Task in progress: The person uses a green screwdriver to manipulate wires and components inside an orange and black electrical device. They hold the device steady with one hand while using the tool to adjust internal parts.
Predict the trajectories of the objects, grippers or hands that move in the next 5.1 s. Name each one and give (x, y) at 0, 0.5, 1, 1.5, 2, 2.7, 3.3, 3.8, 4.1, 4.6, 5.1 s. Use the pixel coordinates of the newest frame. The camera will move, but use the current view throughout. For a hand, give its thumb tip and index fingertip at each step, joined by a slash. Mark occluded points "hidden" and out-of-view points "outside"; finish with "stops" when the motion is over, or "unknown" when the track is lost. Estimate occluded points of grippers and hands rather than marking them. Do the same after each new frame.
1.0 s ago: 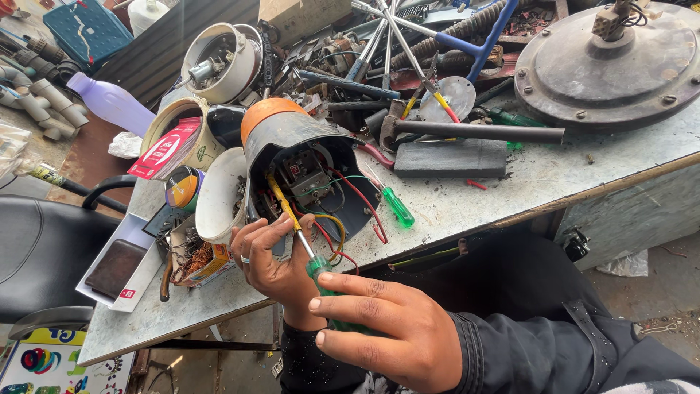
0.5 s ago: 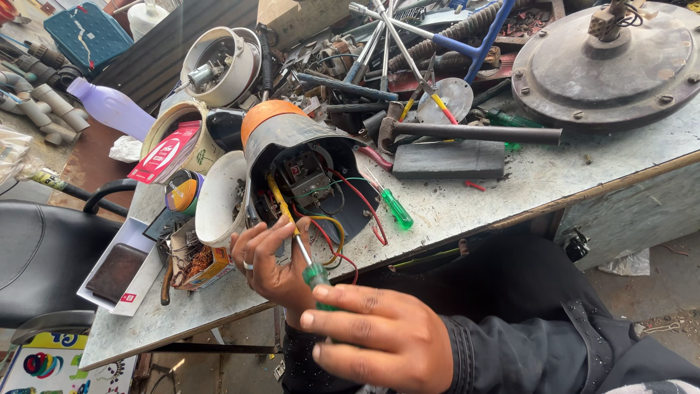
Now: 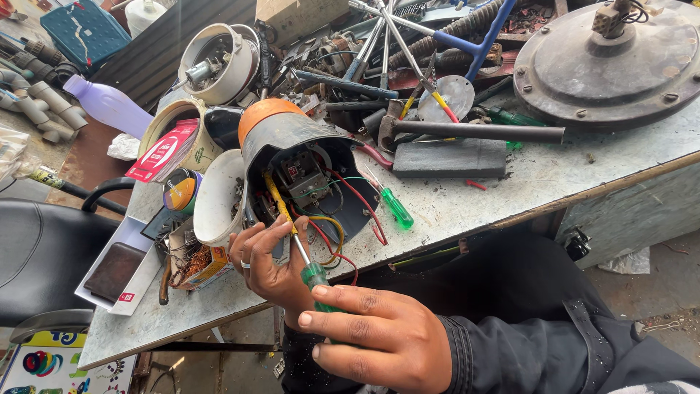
left hand: (306, 218)/(288, 230) (306, 226)/(289, 236) (303, 221)/(287, 233) (308, 221)/(298, 219) (303, 223)/(294, 221) (303, 217)/(297, 212) (305, 221)/(299, 221) (302, 219)/(292, 230) (298, 220)/(292, 226) (306, 216)/(291, 229) (300, 221)/(299, 224)
right hand: (339, 364)/(325, 348) (341, 377)/(328, 360) (351, 383)/(323, 355) (341, 377)/(318, 358) (341, 349)/(323, 352) (346, 373)/(322, 355) (338, 380)/(325, 370) (341, 365)/(321, 351) (342, 375)/(324, 355) (331, 360)/(330, 343) (342, 362)/(321, 352)

